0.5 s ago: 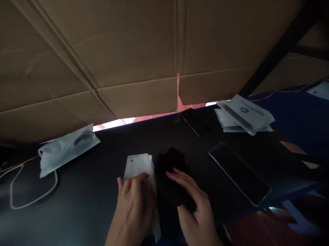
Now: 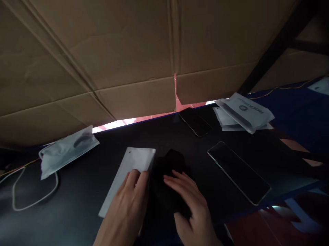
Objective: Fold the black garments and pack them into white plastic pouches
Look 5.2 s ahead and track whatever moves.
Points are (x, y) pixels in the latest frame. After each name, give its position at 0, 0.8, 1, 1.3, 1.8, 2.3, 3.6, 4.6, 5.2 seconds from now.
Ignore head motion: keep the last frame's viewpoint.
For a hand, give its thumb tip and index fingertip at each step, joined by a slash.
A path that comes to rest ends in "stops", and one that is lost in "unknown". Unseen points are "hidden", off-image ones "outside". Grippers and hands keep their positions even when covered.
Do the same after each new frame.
black garment: (170, 179) (168, 181) (168, 179) (166, 181) (170, 181) (162, 184) (158, 187) hidden (147, 211)
translucent white zip pouch: (129, 183) (129, 190) (126, 198) (123, 205) (123, 204) (130, 213) (122, 211) (132, 207) (139, 208)
left hand: (139, 189)/(150, 187) (137, 194)/(147, 190) (139, 192)/(142, 190) (143, 192)/(148, 186) (158, 189)/(158, 171) (146, 196)/(146, 167) (158, 242)/(152, 179) (144, 245)/(143, 183) outside/(156, 185)
right hand: (180, 206)/(163, 181) (166, 206)/(150, 189) (160, 198)/(149, 187) (143, 223)/(136, 203) (139, 217)/(129, 192) (147, 228)/(139, 224) (137, 232)/(136, 224) (132, 222)/(122, 194) (164, 191)/(161, 159)

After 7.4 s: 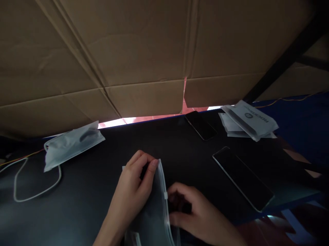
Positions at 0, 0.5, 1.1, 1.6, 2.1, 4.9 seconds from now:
black garment: (150, 213) (154, 213) (154, 210) (149, 211) (140, 181) (152, 190)
translucent white zip pouch: (149, 208) (152, 206) (150, 206) (148, 204) (133, 193) (150, 190)
left hand: (157, 159)/(157, 172) (155, 158)/(156, 170) (157, 155)/(157, 165) (152, 150)/(150, 159) (165, 192)/(166, 167) unknown
right hand: (167, 213)/(161, 205) (171, 199)/(163, 188) (167, 188)/(165, 191) (157, 213)/(171, 223) (185, 190)/(178, 176) (173, 196)/(168, 200)

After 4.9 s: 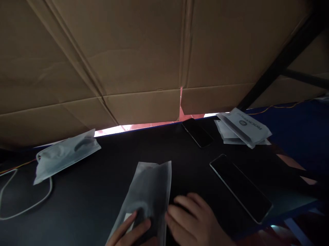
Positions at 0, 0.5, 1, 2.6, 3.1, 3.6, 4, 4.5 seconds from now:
black garment: (148, 204) (153, 205) (158, 207) (164, 199) (165, 207) (166, 207) (170, 205) (167, 199)
translucent white zip pouch: (147, 204) (150, 206) (152, 209) (74, 210) stops
right hand: (170, 210)/(165, 214) (185, 180)/(181, 182) (169, 222)/(156, 202) (197, 214)/(189, 210) unknown

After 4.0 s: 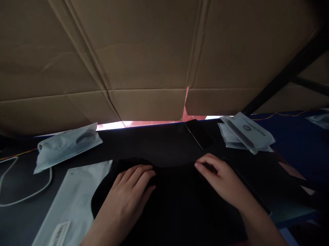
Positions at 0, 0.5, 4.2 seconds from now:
black garment: (170, 205) (166, 198) (167, 198)
left hand: (150, 185)/(155, 177) (155, 184)/(157, 164) unknown
right hand: (197, 161)/(196, 165) (178, 188)/(174, 166) (193, 208)/(181, 194)

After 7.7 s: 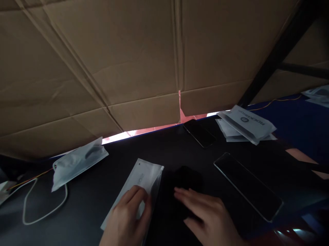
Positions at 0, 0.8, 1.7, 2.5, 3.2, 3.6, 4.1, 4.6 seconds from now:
black garment: (181, 198) (185, 199) (182, 197) (178, 202) (172, 210) (169, 210) (168, 219) (167, 221)
translucent white zip pouch: (134, 200) (146, 208) (137, 206) (143, 205) (144, 207) (138, 207) (140, 213) (137, 210)
left hand: (149, 196)/(150, 206) (154, 200)/(156, 200) (150, 203)/(154, 184) (151, 201)/(150, 189) (158, 234)/(166, 198) (150, 222)/(156, 191) outside/(170, 199) (155, 229)/(157, 193)
right hand: (185, 210)/(171, 198) (186, 191)/(179, 184) (175, 207)/(167, 203) (165, 212)/(161, 211) outside (165, 242)/(158, 227) (155, 231)/(147, 225) (186, 232)/(179, 194)

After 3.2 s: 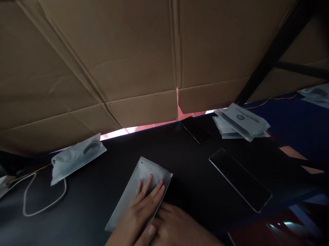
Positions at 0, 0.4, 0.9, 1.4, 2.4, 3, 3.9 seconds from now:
black garment: (167, 202) (164, 201) (163, 210) (162, 211) (160, 208) (157, 206) (159, 220)
translucent white zip pouch: (140, 198) (134, 198) (137, 203) (133, 201) (152, 207) (150, 206) (159, 210)
left hand: (153, 222)/(161, 190) (147, 212)/(152, 184) outside/(165, 190) (151, 218)/(153, 185) (163, 230)/(171, 197) (164, 231)/(171, 198) (172, 171)/(175, 179)
right hand: (143, 236)/(144, 235) (159, 229)/(153, 216) (151, 220)/(143, 215) (180, 221)/(174, 186) (176, 190)/(173, 175) (179, 201)/(178, 163) (176, 176)/(177, 184)

